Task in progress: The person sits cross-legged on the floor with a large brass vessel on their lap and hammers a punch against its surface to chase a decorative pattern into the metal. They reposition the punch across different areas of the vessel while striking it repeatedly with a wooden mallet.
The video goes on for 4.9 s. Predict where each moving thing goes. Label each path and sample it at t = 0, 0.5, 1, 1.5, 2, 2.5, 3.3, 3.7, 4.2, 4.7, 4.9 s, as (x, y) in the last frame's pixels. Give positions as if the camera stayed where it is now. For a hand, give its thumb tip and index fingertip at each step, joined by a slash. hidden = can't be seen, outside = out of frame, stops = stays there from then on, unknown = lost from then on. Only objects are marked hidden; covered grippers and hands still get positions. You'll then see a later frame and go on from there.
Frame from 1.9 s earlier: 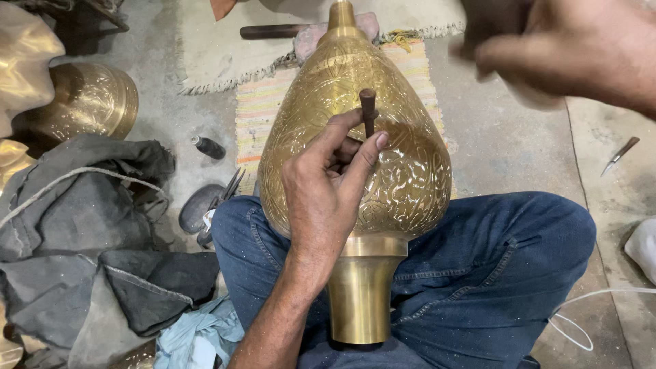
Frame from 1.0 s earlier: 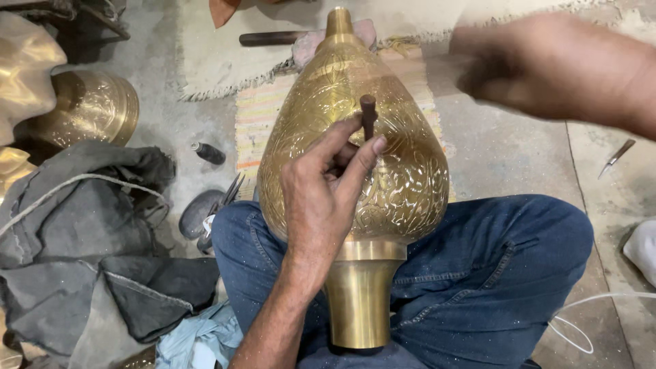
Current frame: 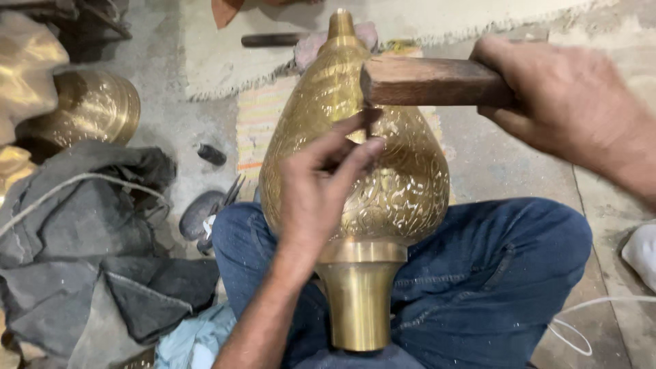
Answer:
dark metal punch: (369, 125) (385, 122) (383, 123) (388, 128) (387, 123) (390, 124) (393, 124) (395, 125) (396, 124) (394, 128) (393, 129)
wooden mallet stick: (446, 82) (434, 129) (463, 73) (438, 89) (509, 49) (494, 59) (504, 86) (516, 79) (455, 107) (521, 47) (460, 96)
left hand: (376, 146)/(365, 118) (388, 148)/(383, 116) (385, 152)/(379, 125) (385, 156)/(381, 131) (386, 152)/(382, 123) (387, 153)/(384, 120) (389, 153)/(388, 122) (391, 152)/(390, 124) (389, 152)/(389, 125) (390, 163)/(392, 125) (387, 160)/(386, 127)
right hand: (495, 107)/(502, 77) (459, 153)/(457, 128) (470, 109)/(474, 80) (477, 112)/(480, 86) (461, 71)/(464, 67) (461, 100)/(460, 95) (483, 119)/(480, 112) (482, 107)/(497, 92) (477, 146)/(485, 123) (479, 104)/(488, 66) (484, 119)/(485, 82)

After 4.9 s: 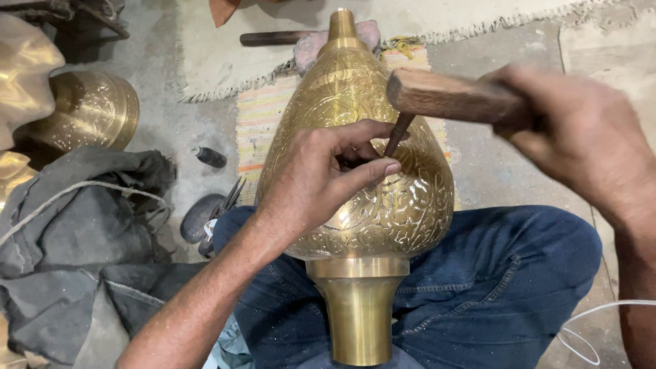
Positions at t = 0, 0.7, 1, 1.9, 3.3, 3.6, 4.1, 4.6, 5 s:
wooden mallet stick: (466, 101) (495, 102) (538, 48) (498, 98) (516, 56) (459, 108) (461, 108) (466, 101) (542, 56)
right hand: (491, 126)/(492, 88) (501, 135)/(504, 107) (499, 101)/(521, 71) (482, 139)/(486, 116) (486, 114)/(500, 98) (495, 146)/(503, 123) (489, 141)/(496, 120) (492, 133)/(489, 105) (508, 95)/(525, 63)

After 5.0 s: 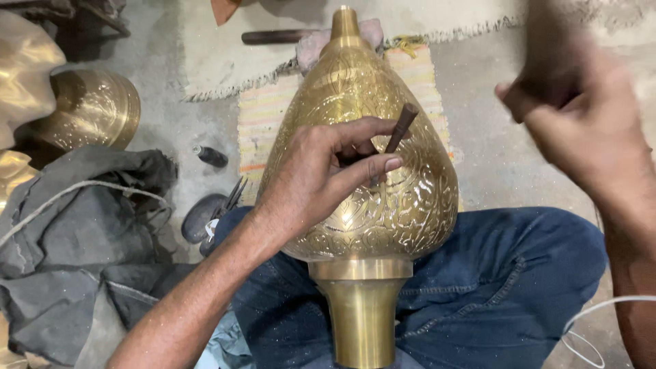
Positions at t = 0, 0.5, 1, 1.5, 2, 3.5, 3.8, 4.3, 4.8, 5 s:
dark metal punch: (398, 134) (400, 135) (401, 137) (403, 139) (405, 142) (348, 152) (351, 147) (355, 143) stops
wooden mallet stick: (548, 56) (473, 108) (477, 114) (537, 92) (500, 117) (446, 115) (435, 98) (411, 56) outside outside
left hand: (391, 168)/(394, 135) (395, 166)/(400, 132) (397, 169)/(400, 133) (391, 172)/(397, 137) (397, 172)/(404, 140) (362, 174)/(347, 144) (367, 169)/(358, 153) (370, 163)/(359, 151) (370, 160)/(357, 147) (369, 163)/(356, 145)
right hand: (513, 96)/(531, 63) (507, 147)/(506, 126) (507, 147)/(511, 129) (490, 140)/(512, 120) (503, 160)/(518, 137) (484, 138)/(489, 112) (474, 91)/(475, 77) (468, 63)/(472, 31) (435, 31)/(465, 33) (465, 42)/(501, 24)

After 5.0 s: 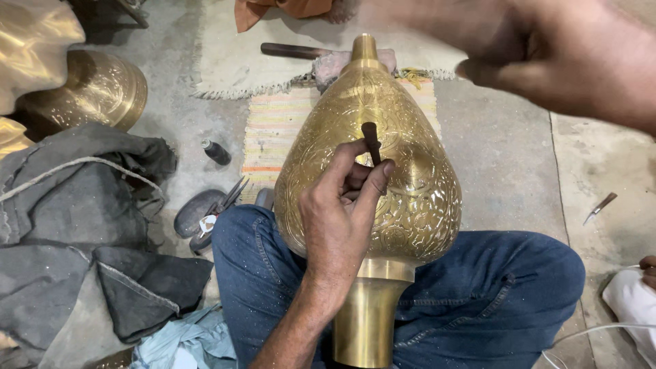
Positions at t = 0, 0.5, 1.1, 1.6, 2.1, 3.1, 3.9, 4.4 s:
wooden mallet stick: (466, 23) (477, 20) (491, 48) (503, 39) (507, 40) (435, 127) (466, 44) (462, 71)
right hand: (478, 76)/(509, 66) (487, 72)/(509, 66) (477, 98)/(479, 81) (486, 94)/(501, 81) (490, 95)/(505, 90) (484, 126)/(486, 112) (478, 108)/(493, 81) (477, 112)/(484, 101)

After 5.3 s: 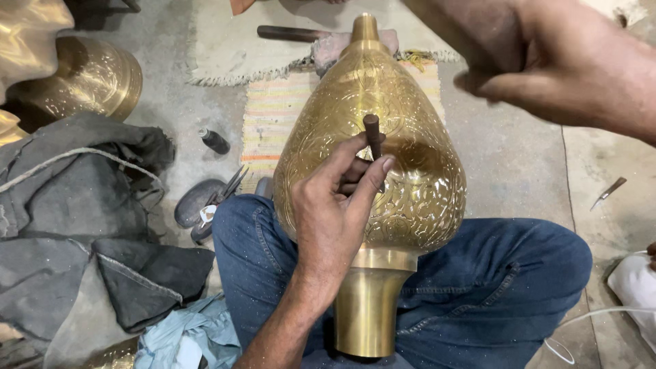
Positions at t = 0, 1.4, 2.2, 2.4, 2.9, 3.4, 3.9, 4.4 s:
wooden mallet stick: (477, 29) (496, 30) (435, 88) (502, 39) (442, 88) (447, 90) (433, 56) (461, 61)
left hand: (384, 165)/(374, 143) (383, 162)/(371, 139) (386, 165)/(376, 157) (383, 162)/(371, 136) (383, 163)/(376, 146) (387, 170)/(376, 145) (382, 171)/(368, 142) (375, 169)/(364, 148)
right hand: (476, 94)/(491, 74) (483, 87)/(500, 79) (505, 103)/(491, 71) (473, 88)/(494, 77) (513, 104)/(506, 78) (508, 100)/(500, 72) (476, 81)/(466, 40) (480, 95)/(480, 80)

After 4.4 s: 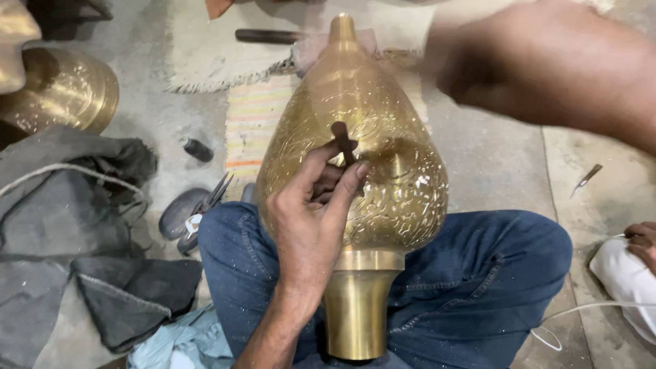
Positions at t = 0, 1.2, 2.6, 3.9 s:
dark metal punch: (346, 149) (349, 150) (356, 152) (363, 157)
wooden mallet stick: (436, 59) (405, 79) (438, 84) (428, 104)
left hand: (358, 170)/(345, 150) (361, 170)/(347, 144) (365, 173)/(350, 145) (372, 177)/(360, 149)
right hand: (457, 92)/(456, 78) (465, 78)/(474, 57) (469, 106)/(463, 79) (486, 120)/(479, 87)

